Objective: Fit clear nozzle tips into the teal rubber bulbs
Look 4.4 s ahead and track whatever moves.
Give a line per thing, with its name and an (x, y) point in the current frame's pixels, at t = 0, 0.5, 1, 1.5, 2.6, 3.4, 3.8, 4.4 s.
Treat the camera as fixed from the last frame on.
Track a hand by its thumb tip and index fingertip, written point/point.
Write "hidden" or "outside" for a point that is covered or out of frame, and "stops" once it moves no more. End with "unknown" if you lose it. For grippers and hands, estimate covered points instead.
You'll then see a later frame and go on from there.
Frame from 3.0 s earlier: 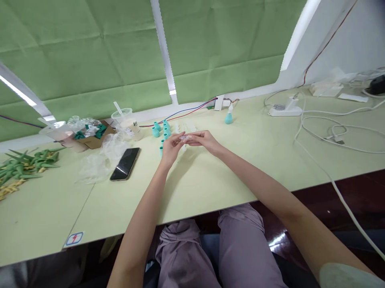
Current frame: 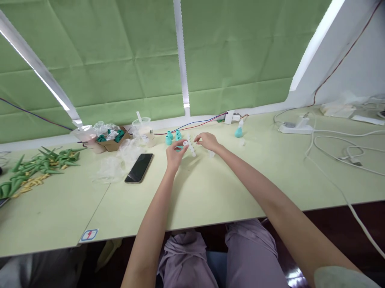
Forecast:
clear nozzle tip: (186, 144) (185, 145) (197, 151) (200, 154) (205, 153) (204, 149) (205, 150) (207, 152)
left hand: (188, 144)/(187, 141) (187, 146)/(185, 142) (198, 153)/(197, 149) (203, 155)/(200, 153) (203, 154)/(208, 152) (205, 150)/(204, 147) (204, 151)/(204, 149) (204, 151)/(207, 151)
right hand: (197, 143)/(195, 143) (196, 144)/(194, 145) (200, 149)/(199, 148) (201, 153)/(201, 152) (208, 155)/(205, 152) (208, 149)/(206, 147) stops

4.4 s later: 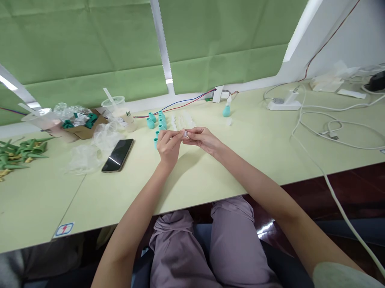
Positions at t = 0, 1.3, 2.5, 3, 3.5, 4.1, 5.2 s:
clear nozzle tip: (186, 134) (185, 131) (191, 132) (189, 133) (191, 134) (190, 134) (196, 128)
teal rubber bulb: (156, 144) (156, 144) (156, 144) (156, 144) (156, 144) hidden (178, 137)
left hand: (183, 134)/(186, 133) (186, 133)/(184, 129) (184, 134)/(181, 133) (184, 134)/(184, 133) (187, 136)/(187, 135) (184, 132)/(178, 123) (186, 135)/(186, 130)
right hand: (188, 134)/(185, 132) (189, 130)/(185, 130) (189, 136)/(185, 129) (189, 137)/(188, 133) (191, 138)/(190, 135) (188, 138)/(186, 134) (193, 128)/(193, 126)

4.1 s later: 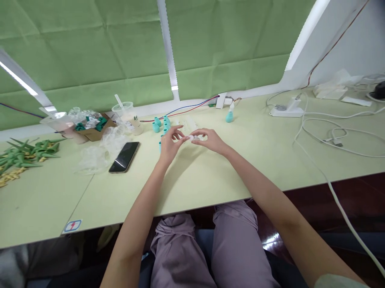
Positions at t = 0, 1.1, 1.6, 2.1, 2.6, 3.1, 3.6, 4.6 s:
clear nozzle tip: (194, 138) (200, 133) (197, 135) (196, 138) (196, 135) (197, 130) (232, 112) (238, 111)
teal rubber bulb: hidden (183, 140) (185, 142) (187, 142) (186, 140) (187, 139) (223, 122) (236, 119)
left hand: (188, 136)/(183, 128) (190, 139)/(190, 134) (191, 142)/(185, 139) (192, 143)/(187, 142) (194, 140)/(188, 139) (178, 132)/(180, 137) (139, 139)/(136, 130) unknown
right hand: (192, 141)/(190, 138) (197, 132)/(197, 130) (194, 137)/(195, 135) (192, 140)/(193, 138) (192, 135)/(191, 132) (185, 143)/(183, 135) (218, 123)/(221, 119) (231, 121)/(235, 120)

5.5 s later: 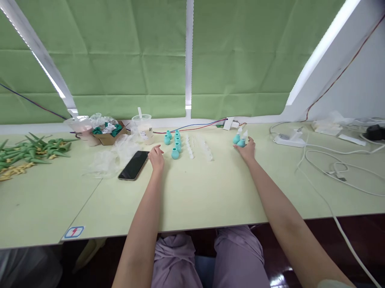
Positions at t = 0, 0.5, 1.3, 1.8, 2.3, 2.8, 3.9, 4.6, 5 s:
small white plastic plug: hidden hidden hidden hidden hidden hidden (185, 147) (185, 144) (193, 149)
left hand: (156, 149)/(163, 147) (155, 148)/(163, 146) (158, 148)/(165, 143) (170, 146)/(178, 146) (175, 144)/(180, 144) (175, 145)/(179, 147) (184, 147)/(185, 146) (183, 147)/(186, 143) (193, 152)/(193, 148)
right hand: (236, 144)/(248, 137) (192, 156)/(189, 153) (195, 154)/(194, 154) (194, 142)/(193, 140) (191, 143)/(190, 142) (189, 144)/(188, 143) (190, 142)/(189, 142) (194, 144)/(192, 145) (198, 146)/(198, 144)

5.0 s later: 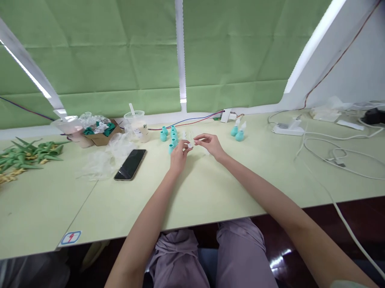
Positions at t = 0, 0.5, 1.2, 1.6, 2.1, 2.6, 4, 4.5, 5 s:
small white plastic plug: (190, 145) (196, 150) (200, 148) (199, 151) (200, 149) (187, 144) (179, 140) (197, 151) (224, 141)
left hand: (190, 148)/(190, 144) (193, 152)/(194, 150) (194, 151)/(196, 149) (194, 153)/(199, 151) (196, 152)/(199, 147) (186, 146)/(186, 143) (179, 143)/(182, 139) (196, 152)/(193, 152) (181, 144)/(173, 136)
right hand: (195, 141)/(195, 139) (197, 149)/(197, 147) (200, 149)/(198, 146) (202, 151)/(199, 149) (201, 148)/(199, 147) (202, 139)/(200, 138) (191, 137)/(189, 136) (199, 153)/(194, 150) (221, 142)/(220, 138)

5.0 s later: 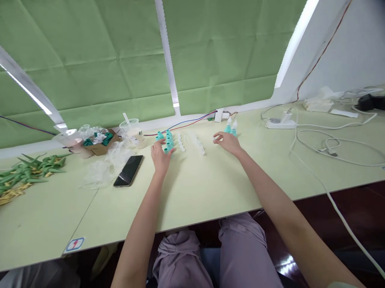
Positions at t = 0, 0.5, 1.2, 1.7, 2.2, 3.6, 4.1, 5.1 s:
clear nozzle tip: (203, 152) (203, 152) (203, 152) (203, 152) (201, 153) (195, 151) stops
left hand: (174, 148)/(166, 141) (168, 152)/(162, 147) (168, 149)/(162, 145) (162, 147)/(158, 146) (200, 157)/(200, 148) (198, 154)/(195, 150) stops
right hand: (213, 142)/(212, 139) (222, 148)/(221, 146) (212, 139)/(211, 138) (210, 140)/(208, 140) (210, 141)/(208, 141) (196, 150)/(195, 151) stops

